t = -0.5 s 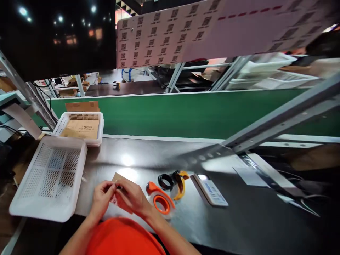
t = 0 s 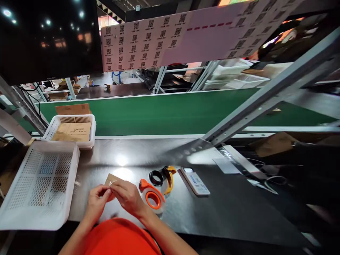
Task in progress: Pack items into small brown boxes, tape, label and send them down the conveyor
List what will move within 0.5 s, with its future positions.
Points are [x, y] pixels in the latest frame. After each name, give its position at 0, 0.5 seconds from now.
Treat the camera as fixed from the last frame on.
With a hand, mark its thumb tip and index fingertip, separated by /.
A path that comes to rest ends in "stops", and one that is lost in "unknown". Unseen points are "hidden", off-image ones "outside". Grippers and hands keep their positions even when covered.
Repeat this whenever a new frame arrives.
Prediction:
white shipping label: [111, 192] [114, 207]
right hand: [112, 190]/[107, 190] [111, 197]/[113, 199]

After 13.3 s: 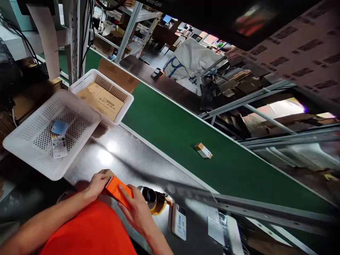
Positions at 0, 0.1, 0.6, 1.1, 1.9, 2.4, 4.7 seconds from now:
orange tape dispenser: [119, 191] [119, 189] [115, 188] [111, 187] [110, 185] [125, 197] [141, 191]
small brown cardboard box: [107, 178] [108, 177] [102, 182] [102, 184] [101, 187] [106, 182] [97, 165]
left hand: [112, 174]/[110, 183] [110, 173]/[108, 181] [99, 169]/[99, 175] unknown
right hand: [122, 201]/[119, 185] [122, 202]/[119, 185] [120, 199]/[115, 184] [113, 196]/[111, 184] [115, 193]/[112, 185] [129, 209]/[124, 194] [122, 178]/[117, 175]

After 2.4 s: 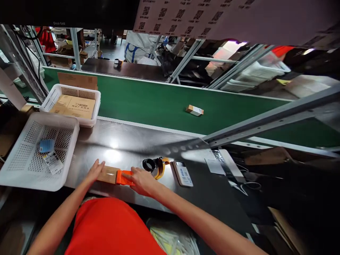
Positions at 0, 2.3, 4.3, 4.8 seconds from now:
orange tape dispenser: [125, 178] [139, 168] stops
small brown cardboard box: [108, 175] [94, 164] [107, 173] [107, 174]
small blue packet: [47, 145] [46, 144] [106, 172] [107, 172]
left hand: [102, 166]/[98, 160] [69, 146]/[65, 137] [103, 171]/[100, 171] [107, 173]/[104, 171]
right hand: [131, 185]/[123, 176] [118, 164]/[115, 164] [117, 170]/[119, 173] [115, 176]/[116, 174]

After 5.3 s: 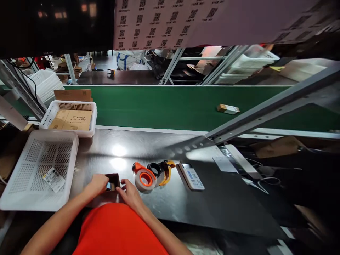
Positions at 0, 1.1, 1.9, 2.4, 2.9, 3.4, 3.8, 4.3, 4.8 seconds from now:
orange tape dispenser: [144, 177] [144, 177] [144, 177] [144, 177] [144, 177] [144, 177] [142, 180] [134, 194] [121, 194]
small brown cardboard box: [111, 185] [106, 190] [104, 197] [105, 196] [103, 198] [106, 202] [114, 198] [116, 197] [108, 197]
right hand: [118, 188]/[118, 183] [131, 178]/[129, 171] [108, 186]/[105, 187] [108, 197]/[105, 185] [112, 201]/[105, 192] [113, 207]/[106, 195] [148, 178]/[145, 172] [137, 191]/[134, 180] [130, 198]/[115, 190]

